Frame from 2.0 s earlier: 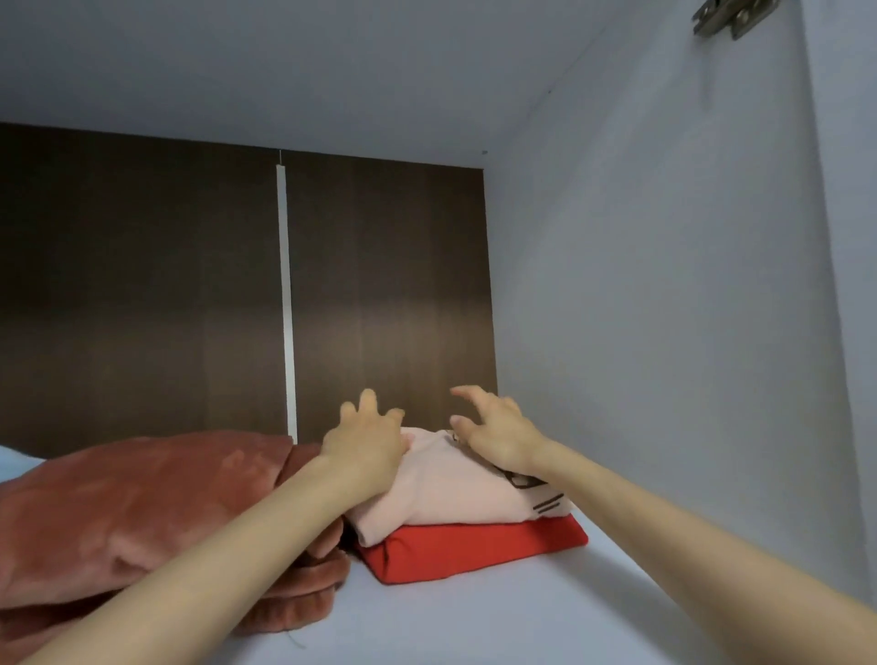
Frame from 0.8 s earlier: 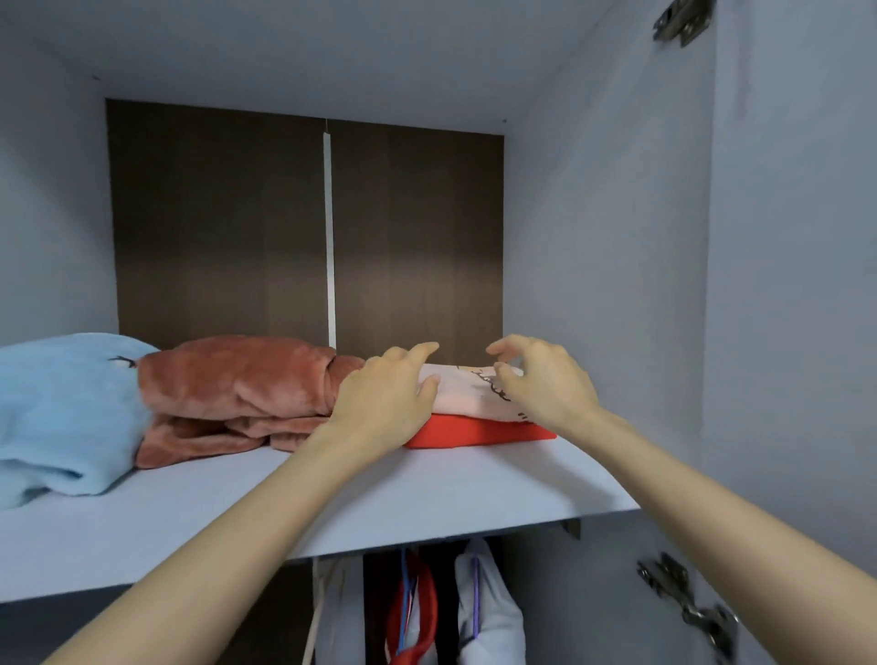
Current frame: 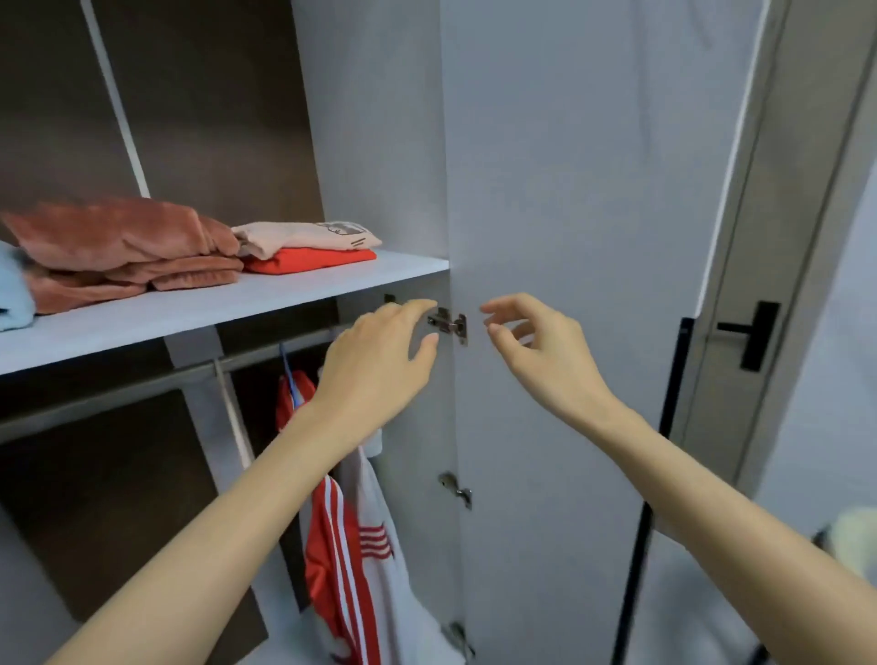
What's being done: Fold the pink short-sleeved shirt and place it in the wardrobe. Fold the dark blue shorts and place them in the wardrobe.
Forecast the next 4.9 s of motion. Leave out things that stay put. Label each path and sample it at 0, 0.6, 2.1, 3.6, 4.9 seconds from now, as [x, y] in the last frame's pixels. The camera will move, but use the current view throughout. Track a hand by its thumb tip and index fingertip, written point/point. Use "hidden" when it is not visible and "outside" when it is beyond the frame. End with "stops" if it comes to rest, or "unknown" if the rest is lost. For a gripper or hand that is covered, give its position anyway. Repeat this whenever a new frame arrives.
left hand: [436, 325]/[435, 287] outside outside outside outside
right hand: [492, 326]/[479, 312] outside unknown

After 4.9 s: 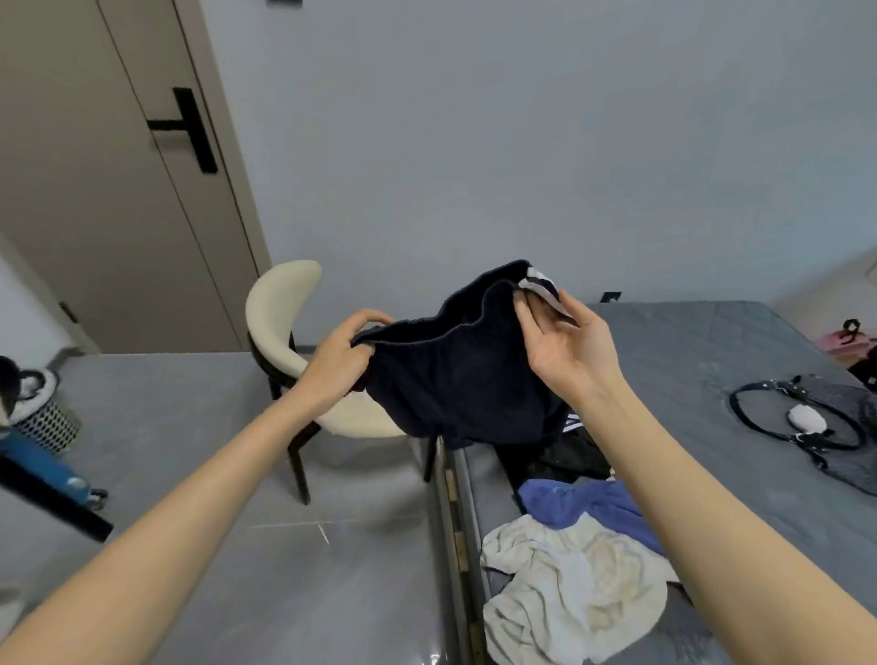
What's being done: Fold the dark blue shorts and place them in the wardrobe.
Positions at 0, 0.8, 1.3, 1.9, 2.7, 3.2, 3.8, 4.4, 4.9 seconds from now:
navy track pants with white stripes: [459, 377] outside outside outside outside outside [377, 384] [370, 274] [374, 281]
left hand: [362, 351]/[397, 326] outside outside outside [52, 537]/[88, 451] [229, 476]/[257, 425] [373, 323]/[374, 299] [369, 238]/[354, 231] [358, 253]/[363, 250]
right hand: [545, 297]/[526, 287] [14, 495]/[74, 471] outside outside [91, 495]/[62, 457] [293, 435]/[291, 405] [412, 300]/[412, 290] [404, 232]/[395, 227] [403, 250]/[393, 245]

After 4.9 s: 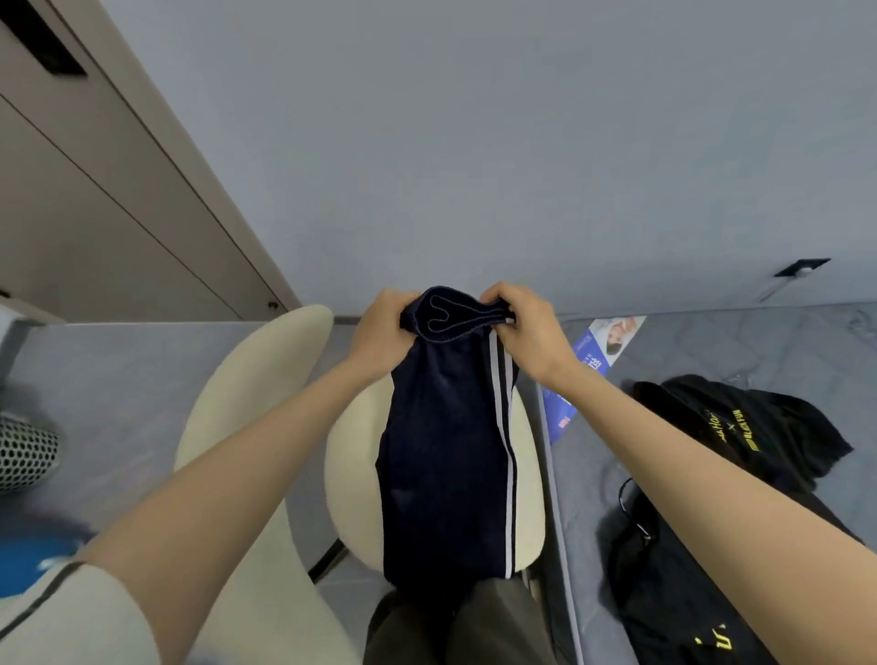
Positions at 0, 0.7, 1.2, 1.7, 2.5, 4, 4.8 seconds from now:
left hand: [404, 329]/[415, 333] [410, 418]/[419, 408] [442, 411]/[432, 380] [427, 411]/[423, 380] [401, 382]/[423, 354] [434, 428]/[427, 397] [412, 451]/[442, 409]
right hand: [508, 325]/[484, 309] [480, 440]/[465, 426] [464, 409]/[470, 380] [470, 409]/[477, 394] [502, 390]/[482, 375] [467, 422]/[471, 397] [491, 463]/[487, 446]

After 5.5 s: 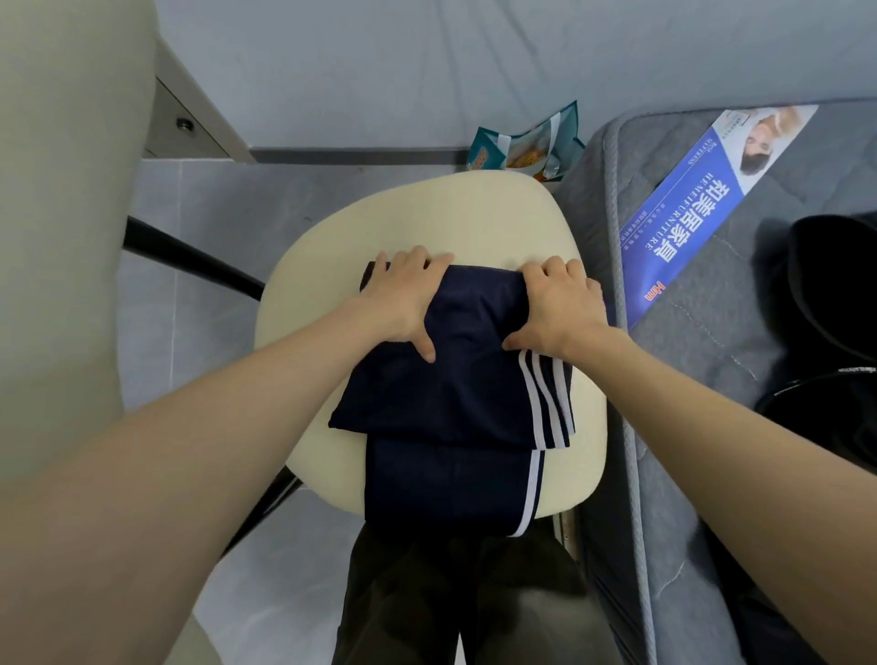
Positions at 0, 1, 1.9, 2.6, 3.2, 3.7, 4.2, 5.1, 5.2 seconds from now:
navy track pants with white stripes: [463, 391] [495, 370] [483, 378] [544, 529] hidden hidden hidden hidden hidden
left hand: [435, 360]/[448, 256] [476, 383]/[440, 359] [473, 353]/[442, 355] [453, 507]/[399, 455] unknown
right hand: [504, 341]/[526, 276] [529, 413]/[530, 407] [500, 359]/[531, 358] [650, 557]/[676, 450] unknown

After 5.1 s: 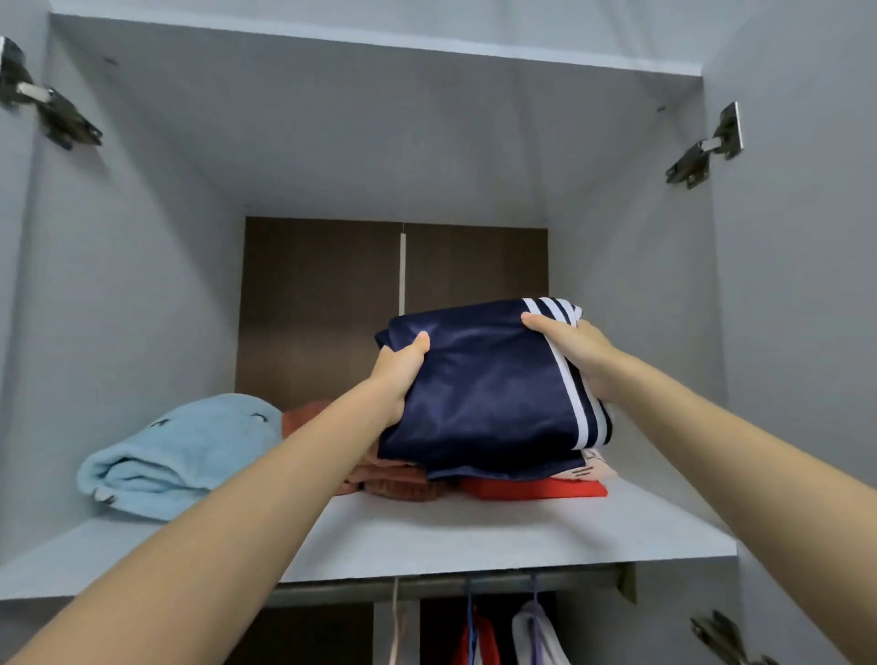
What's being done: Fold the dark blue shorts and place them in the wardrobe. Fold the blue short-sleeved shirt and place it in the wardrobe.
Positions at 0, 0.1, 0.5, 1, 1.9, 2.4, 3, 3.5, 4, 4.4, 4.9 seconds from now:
navy track pants with white stripes: [491, 388] [500, 388] [515, 406] [513, 441] [520, 438] [520, 438] [520, 438] hidden hidden hidden hidden
left hand: [430, 330]/[421, 343] [444, 336]/[433, 350] [467, 372]/[440, 380] [493, 416]/[490, 397] [515, 465]/[517, 422] outside/[508, 629] unknown
right hand: [520, 316]/[530, 327] [524, 321]/[534, 331] [529, 353]/[557, 361] [523, 415]/[518, 401] [601, 481]/[584, 457] outside unknown

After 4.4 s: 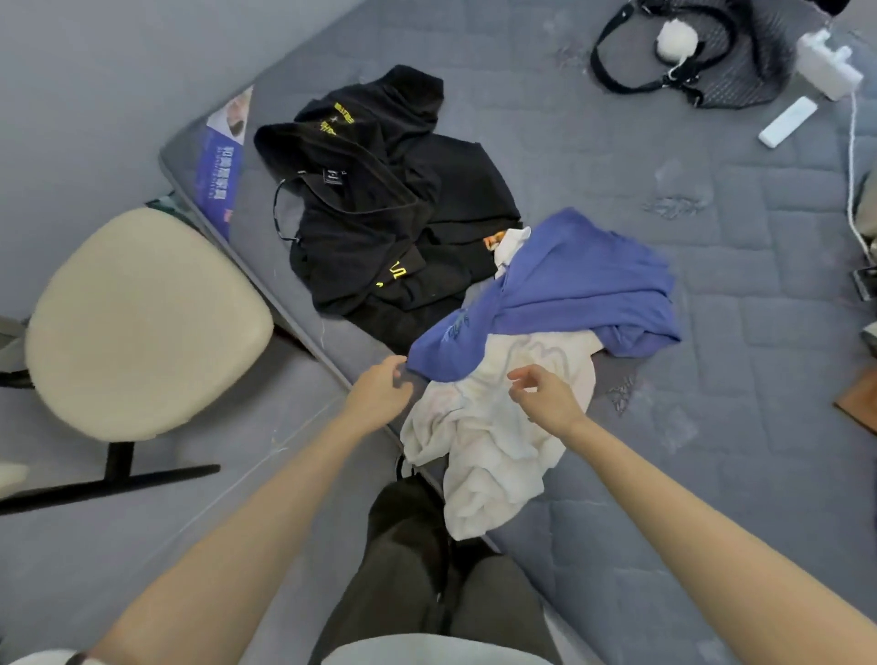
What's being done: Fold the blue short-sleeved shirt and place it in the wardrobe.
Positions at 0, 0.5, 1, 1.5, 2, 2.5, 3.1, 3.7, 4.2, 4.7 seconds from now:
blue short-sleeved shirt: [569, 288] [560, 284] [571, 275] [486, 302] [361, 427] outside outside outside outside [818, 583]
left hand: [407, 384]/[403, 357] [441, 375]/[437, 329] [485, 315]/[469, 298] [392, 265]/[403, 277] [142, 399]/[173, 415] unknown
right hand: [515, 390]/[510, 378] [478, 329]/[493, 323] [473, 274]/[497, 293] [473, 269]/[475, 269] [501, 407]/[542, 420] outside outside outside outside outside

